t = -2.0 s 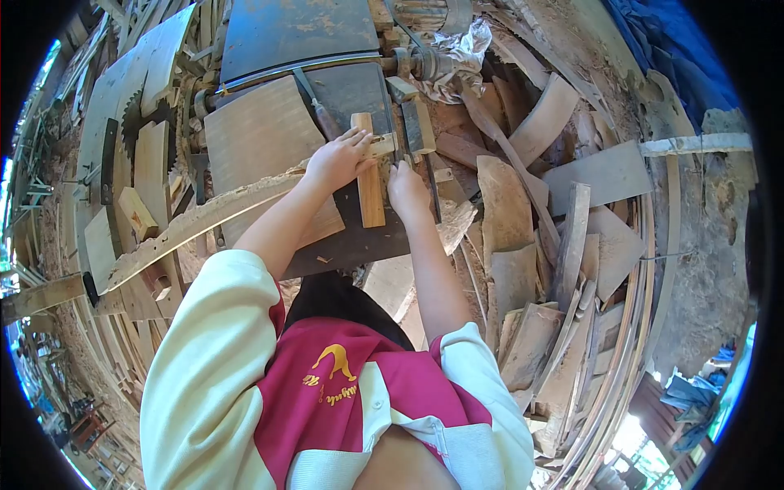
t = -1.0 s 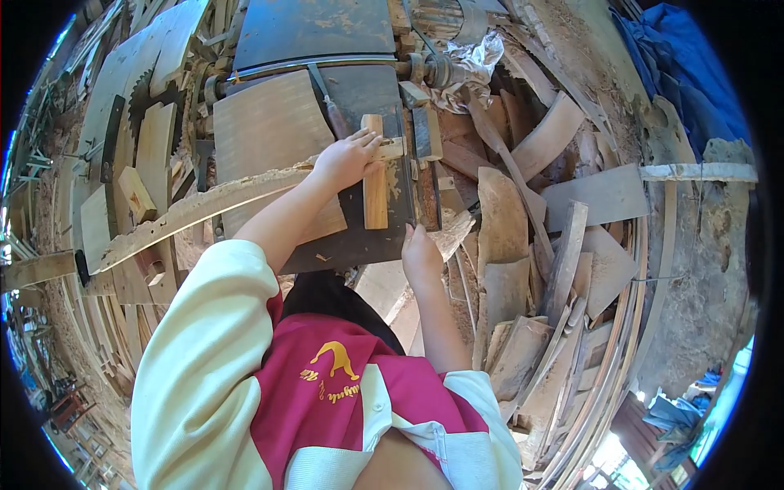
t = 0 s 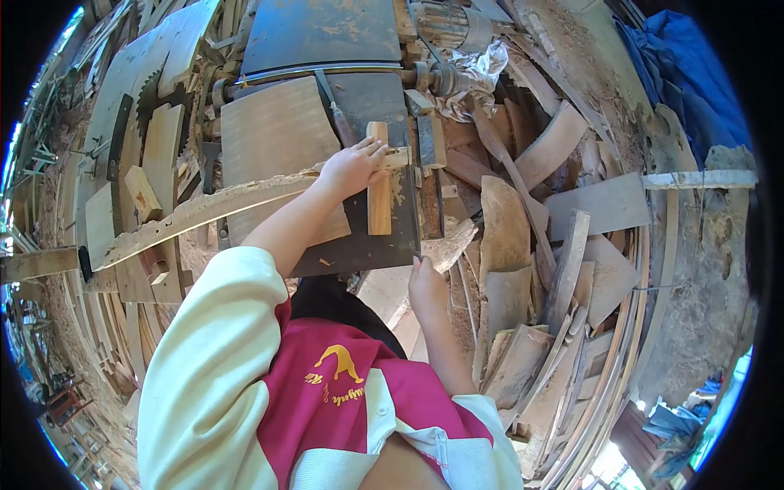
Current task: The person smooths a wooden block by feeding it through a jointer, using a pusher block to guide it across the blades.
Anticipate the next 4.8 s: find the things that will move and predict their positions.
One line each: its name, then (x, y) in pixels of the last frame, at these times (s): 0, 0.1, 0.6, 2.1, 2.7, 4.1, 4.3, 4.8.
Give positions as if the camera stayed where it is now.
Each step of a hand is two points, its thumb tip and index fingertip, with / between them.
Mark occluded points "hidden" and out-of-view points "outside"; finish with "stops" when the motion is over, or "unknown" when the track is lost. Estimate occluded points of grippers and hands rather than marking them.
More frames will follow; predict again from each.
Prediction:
long dark metal file: (414, 211) (414, 197) (409, 151) (410, 143) (414, 201) (411, 142) (415, 190) (410, 144)
right hand: (415, 255)/(420, 263) (416, 241)/(421, 249) (407, 196)/(410, 206) (406, 181)/(409, 192) (412, 247)/(417, 255) (406, 183)/(408, 194) (409, 234)/(414, 241) (405, 184)/(408, 195)

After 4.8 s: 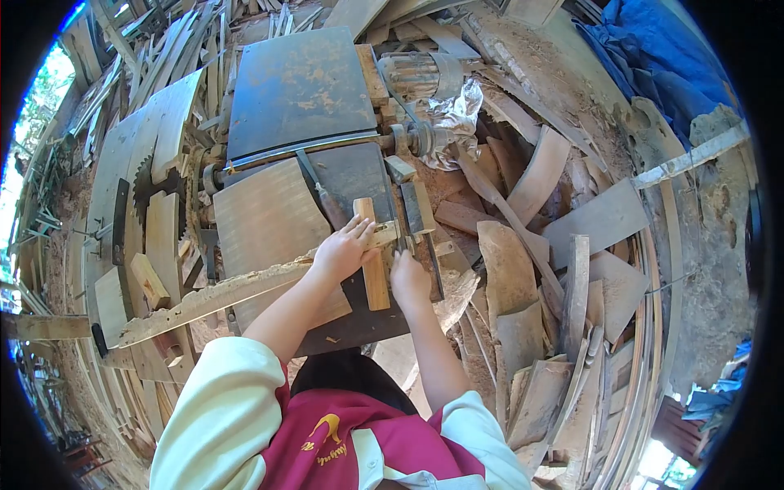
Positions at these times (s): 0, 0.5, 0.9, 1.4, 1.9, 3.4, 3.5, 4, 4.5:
long dark metal file: (396, 216) (408, 277) (394, 212) (407, 271) (399, 233) (397, 221) (402, 243) (401, 239) (402, 248)
right hand: (397, 257)/(402, 266) (413, 321)/(419, 327) (396, 250)/(401, 258) (412, 316)/(419, 320) (401, 278)/(407, 285) (399, 264)/(405, 272) (406, 287)/(411, 293) (404, 284)/(410, 291) (407, 295)/(413, 300)

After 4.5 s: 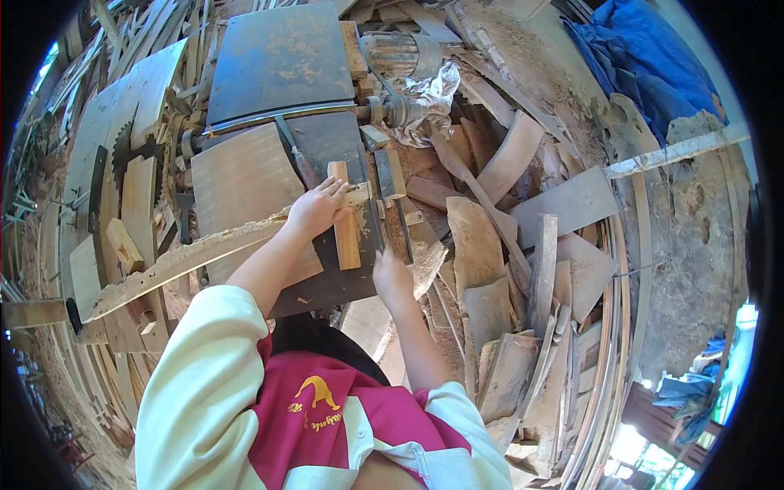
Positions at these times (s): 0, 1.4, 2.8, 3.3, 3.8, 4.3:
long dark metal file: (374, 209) (371, 188) (381, 250) (369, 177) (379, 222) (374, 202)
right hand: (378, 255)/(383, 261) (372, 227)/(378, 236) (388, 292)/(394, 296) (370, 215)/(374, 224) (387, 264)/(392, 270) (380, 244)/(385, 251)

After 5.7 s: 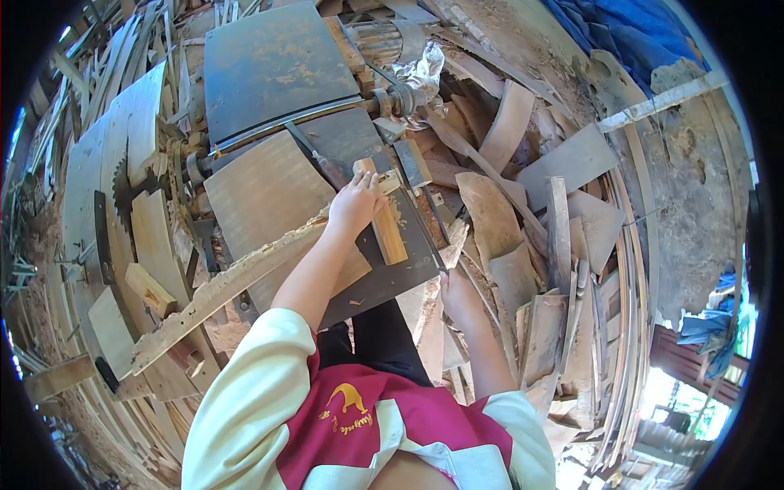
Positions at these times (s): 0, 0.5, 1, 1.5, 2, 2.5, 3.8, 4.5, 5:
long dark metal file: (421, 229) (394, 157) (421, 226) (403, 194) (398, 177) (414, 219) (424, 233) (396, 170) (420, 235)
right hand: (442, 273)/(446, 278) (404, 195)/(406, 202) (436, 271)/(442, 275) (414, 236)/(419, 241) (412, 214)/(415, 221) (424, 261)/(430, 265) (442, 279)/(447, 284) (406, 208)/(411, 216) (433, 277)/(438, 281)

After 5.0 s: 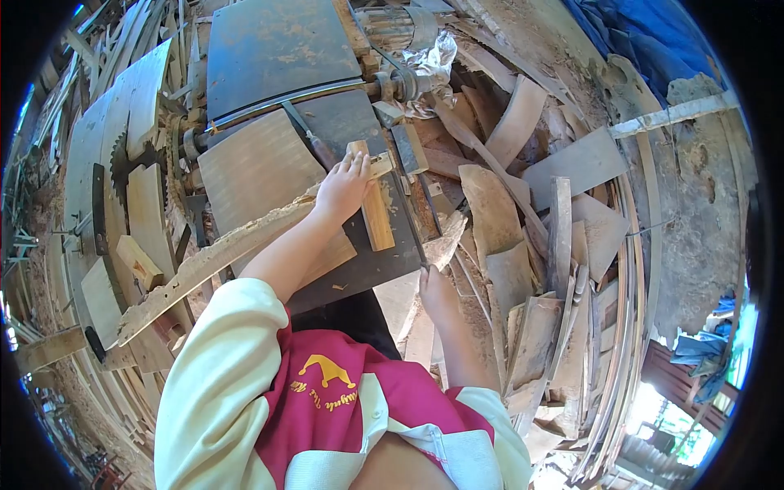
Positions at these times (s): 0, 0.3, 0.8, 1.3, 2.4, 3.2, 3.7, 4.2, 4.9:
long dark metal file: (410, 223) (390, 153) (401, 193) (384, 146) (390, 156) (410, 205) (388, 151) (413, 213) (383, 138)
right hand: (420, 267)/(426, 272) (397, 196)/(402, 204) (413, 236)/(419, 244) (394, 184)/(401, 192) (398, 193)/(401, 202) (423, 247)/(427, 251) (399, 190)/(403, 198) (425, 256)/(431, 264) (394, 173)/(399, 183)

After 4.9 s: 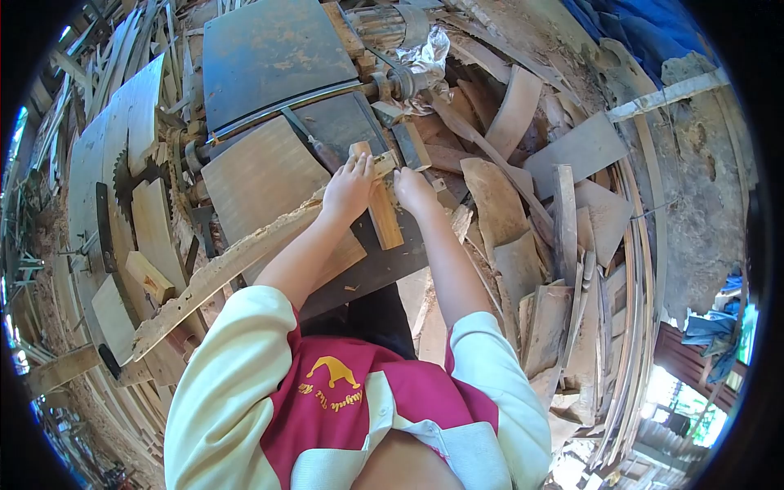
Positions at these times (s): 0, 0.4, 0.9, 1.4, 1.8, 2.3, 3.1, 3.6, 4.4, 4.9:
long dark metal file: (385, 138) (411, 197) (396, 161) (416, 216) (394, 155) (414, 207) (397, 165) (395, 159) (397, 162) (412, 203)
right hand: (398, 172)/(403, 181) (426, 238)/(431, 245) (410, 199)/(417, 208) (427, 256)/(432, 262) (405, 195)/(410, 204) (425, 246)/(431, 252) (408, 202)/(413, 210) (407, 195)/(412, 203) (408, 198)/(413, 208) (426, 242)/(432, 249)

